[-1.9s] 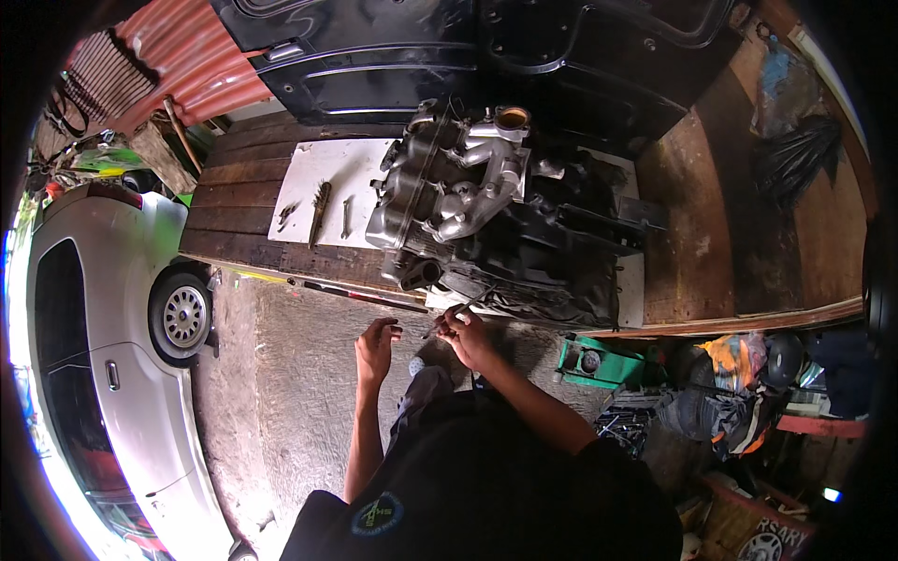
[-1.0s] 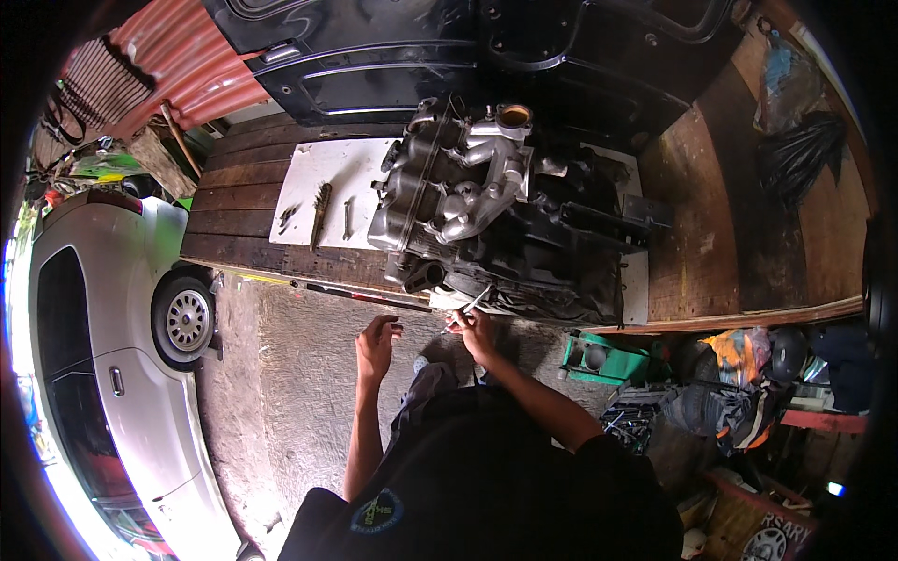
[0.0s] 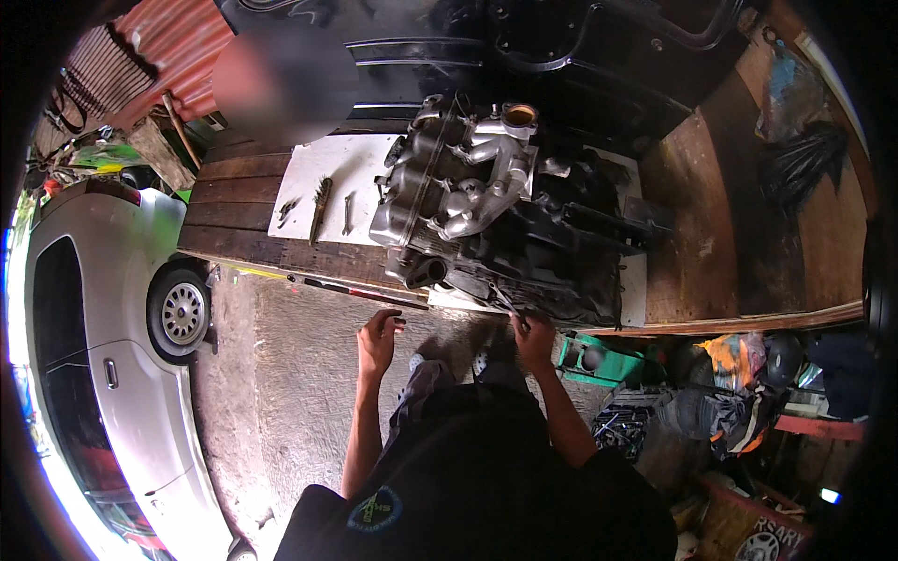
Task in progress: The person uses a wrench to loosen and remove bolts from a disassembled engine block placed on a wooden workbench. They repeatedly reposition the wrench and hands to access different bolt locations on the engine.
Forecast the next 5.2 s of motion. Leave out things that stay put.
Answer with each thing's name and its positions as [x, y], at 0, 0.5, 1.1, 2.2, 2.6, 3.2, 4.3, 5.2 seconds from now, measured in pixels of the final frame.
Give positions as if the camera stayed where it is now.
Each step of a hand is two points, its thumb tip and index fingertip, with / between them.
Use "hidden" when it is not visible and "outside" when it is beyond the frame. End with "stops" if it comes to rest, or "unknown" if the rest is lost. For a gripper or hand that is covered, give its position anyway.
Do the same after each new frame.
long silver ring wrench: [514, 311] [524, 308] [525, 324] [525, 307] [527, 308] [530, 307] [442, 285] [502, 310]
left hand: [389, 317]/[397, 313] [384, 328]/[392, 322] [392, 327]/[401, 321] [397, 324]/[405, 319] [404, 332]/[411, 326] [412, 335]/[419, 328] [381, 346]/[387, 339] [387, 338]/[395, 332]
right hand: [512, 316]/[523, 323] [531, 316]/[523, 320] [538, 324]/[510, 321] [542, 301]/[507, 302] [544, 302]/[509, 305] [546, 302]/[512, 304] [459, 272]/[454, 273] [507, 303]/[501, 300]

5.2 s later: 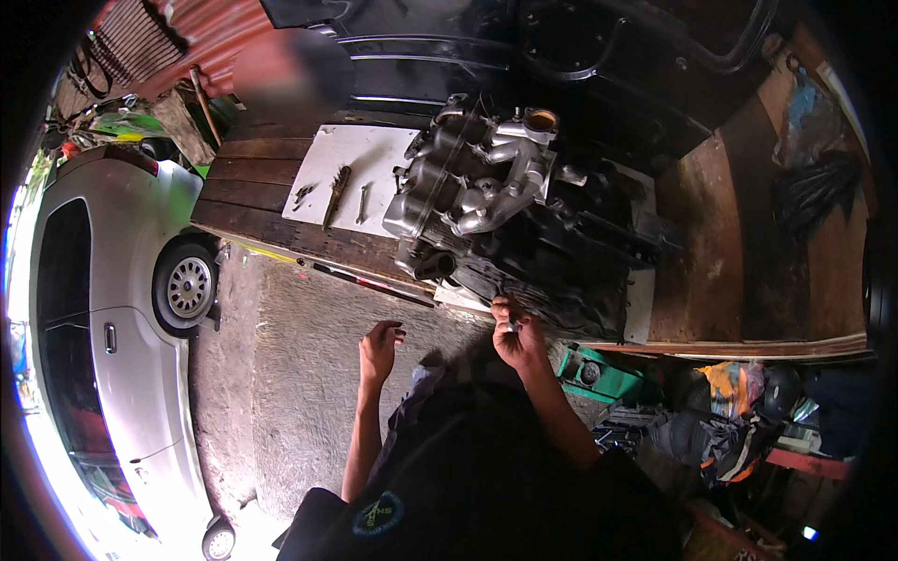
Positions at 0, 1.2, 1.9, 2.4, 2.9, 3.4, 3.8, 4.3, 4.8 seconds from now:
long silver ring wrench: [507, 311] [517, 317] [534, 318] [533, 300] [459, 272] [522, 321] [530, 317] [530, 315] [532, 305]
right hand: [512, 305]/[506, 302] [521, 309]/[515, 304] [534, 305]/[539, 315] [537, 295]/[535, 294] [464, 271]/[470, 260] [522, 311]/[524, 319] [527, 303]/[535, 316] [532, 306]/[540, 317] [537, 299]/[543, 307]

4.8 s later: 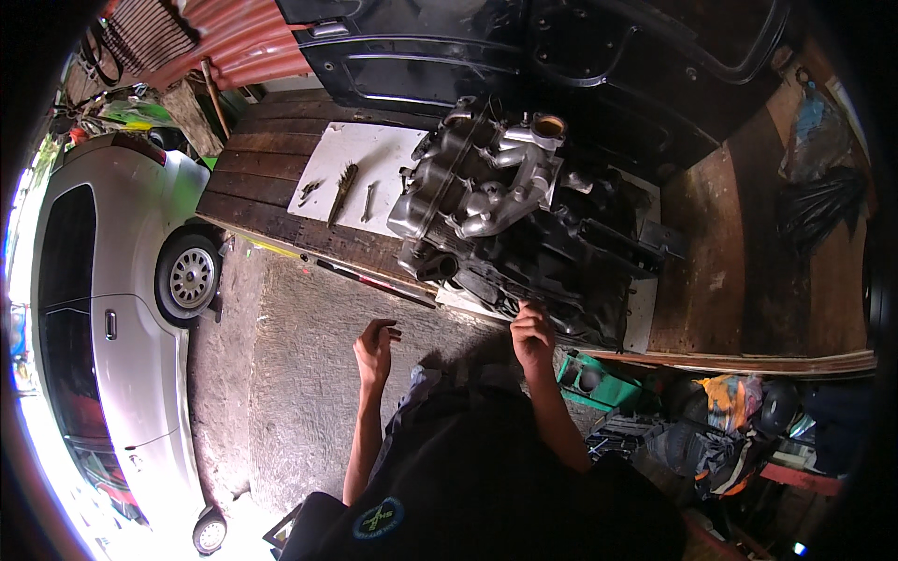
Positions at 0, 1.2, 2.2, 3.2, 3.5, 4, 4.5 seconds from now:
long silver ring wrench: [533, 310] [526, 341] [532, 317] [533, 311] [531, 315] [540, 317] [527, 312]
left hand: [384, 329]/[393, 324] [394, 327]/[403, 322] [396, 326]/[405, 321] [415, 360]/[423, 353] [405, 369]/[413, 363] [402, 366]/[410, 360] [397, 355]/[405, 349]
right hand: [538, 304]/[544, 312] [527, 320]/[529, 333] [538, 311]/[545, 323] [531, 297]/[506, 290] [531, 301]/[500, 298] [541, 303]/[508, 301] [527, 301]/[495, 300]

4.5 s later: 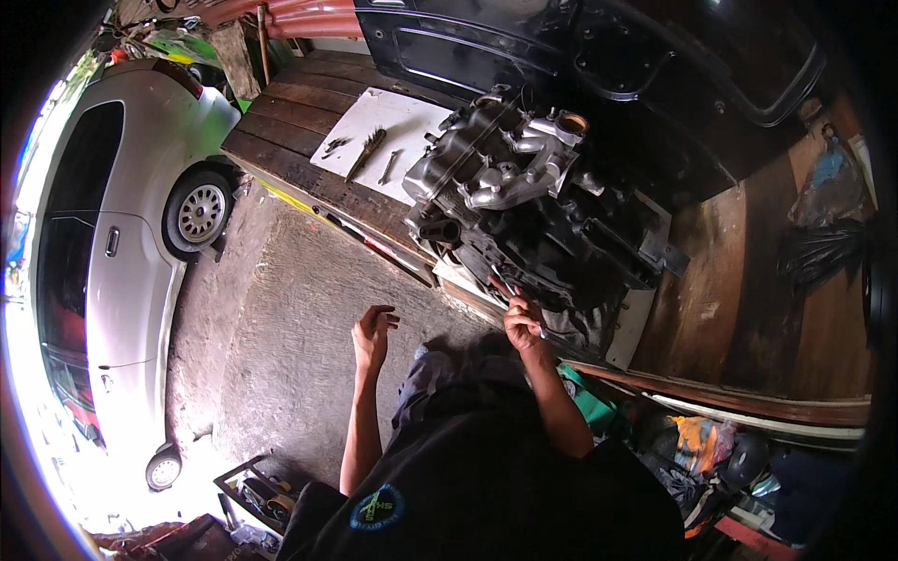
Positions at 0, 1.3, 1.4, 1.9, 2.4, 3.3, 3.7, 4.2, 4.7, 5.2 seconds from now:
long silver ring wrench: [519, 300] [521, 310] [519, 309] [531, 312] [522, 307] [516, 307] [515, 307] [487, 265] [463, 261] [496, 330]
right hand: [522, 289]/[491, 282] [523, 301]/[501, 282] [521, 298]/[502, 282] [529, 294]/[508, 284] [521, 292]/[498, 282] [517, 295]/[504, 283] [513, 294]/[510, 288] [498, 257]/[492, 257] [481, 250]/[476, 252] [496, 307]/[489, 318]

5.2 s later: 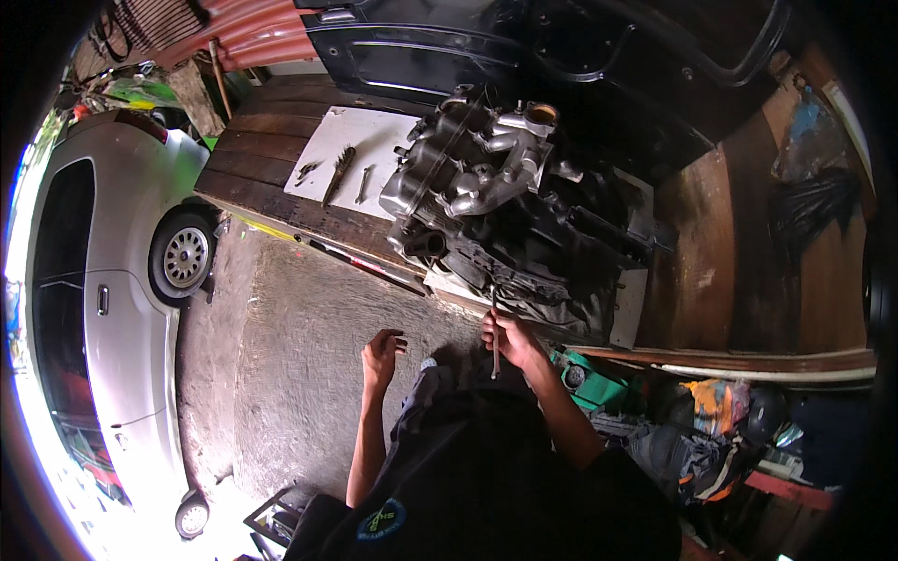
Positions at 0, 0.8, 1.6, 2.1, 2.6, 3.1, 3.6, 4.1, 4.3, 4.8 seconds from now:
long silver ring wrench: [495, 332] [502, 293] [503, 293] [508, 290] [507, 296] [508, 297] [516, 301] [504, 285] [475, 286] [511, 312]
left hand: [393, 338]/[401, 333] [402, 343]/[411, 338] [386, 332]/[394, 328] [379, 332]/[388, 329] [393, 332]/[401, 328] [409, 324]/[417, 320] [411, 330]/[419, 324] [404, 340]/[411, 334] [397, 346]/[404, 340] [407, 337]/[415, 332]
right hand: [492, 309]/[486, 322] [502, 293]/[502, 292] [499, 291]/[504, 292] [506, 293]/[513, 295] [510, 300]/[512, 296] [510, 299]/[519, 302] [526, 304]/[512, 301] [504, 275]/[492, 270] [474, 269]/[463, 264] [512, 318]/[512, 312]

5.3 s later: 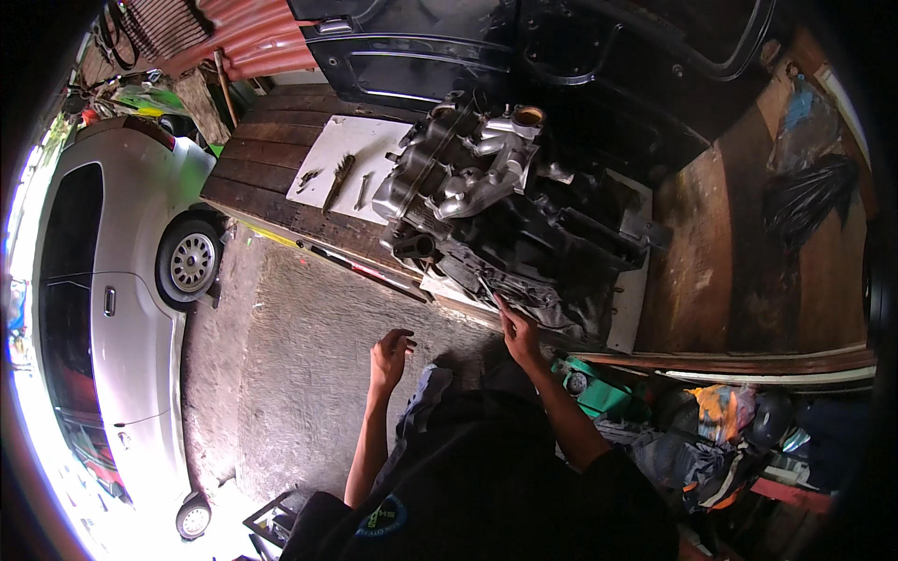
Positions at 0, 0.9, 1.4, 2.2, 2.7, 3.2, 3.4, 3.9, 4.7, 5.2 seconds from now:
right hand: [502, 316]/[498, 296] [503, 316]/[505, 311] [506, 317]/[509, 308] [504, 304]/[508, 311] [509, 314]/[512, 306] [512, 314]/[515, 306] [513, 313]/[516, 306] [506, 304]/[509, 302] [505, 317]/[506, 309] [502, 311]/[498, 306]

